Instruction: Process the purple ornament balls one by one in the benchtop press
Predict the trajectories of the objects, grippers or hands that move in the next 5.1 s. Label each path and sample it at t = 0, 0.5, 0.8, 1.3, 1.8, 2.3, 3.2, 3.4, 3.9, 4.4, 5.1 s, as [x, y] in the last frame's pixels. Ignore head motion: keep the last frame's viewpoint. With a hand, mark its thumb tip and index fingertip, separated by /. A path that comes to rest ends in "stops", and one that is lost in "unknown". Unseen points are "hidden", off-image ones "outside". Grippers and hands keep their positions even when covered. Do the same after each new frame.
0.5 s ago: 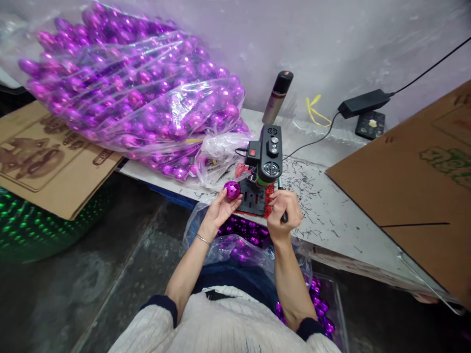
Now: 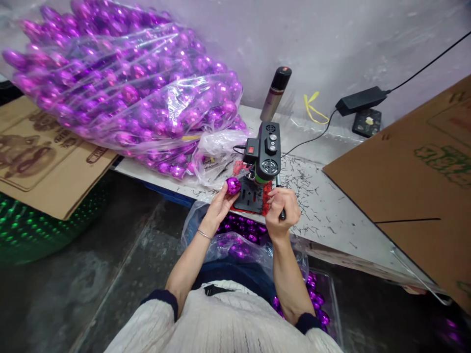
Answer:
shiny purple ornament ball: [233, 185] [248, 189] [248, 189] [247, 189] [247, 190] [252, 191] [236, 183] [238, 184] [249, 190] stops
black press lever handle: [283, 213] [282, 214] [282, 214] [282, 215] [283, 214] [282, 213] [283, 213] [283, 212] [283, 213] [281, 215] [274, 218]
left hand: [229, 182]/[232, 182] [255, 197]/[247, 182] [257, 198]/[250, 182] [255, 197]/[248, 182] [250, 199]/[244, 183] [259, 199]/[254, 183] [241, 188]/[235, 175] [240, 188]/[236, 176] [255, 198]/[249, 180] [258, 199]/[252, 182] [258, 200]/[252, 183]
right hand: [277, 197]/[268, 205] [277, 197]/[268, 205] [276, 197]/[267, 205] [276, 198]/[267, 206] [276, 197]/[268, 205] [277, 197]/[267, 203] [277, 196]/[268, 204] [277, 195]/[269, 204] [276, 197]/[267, 203] [275, 199]/[267, 205] [271, 207]/[263, 209]

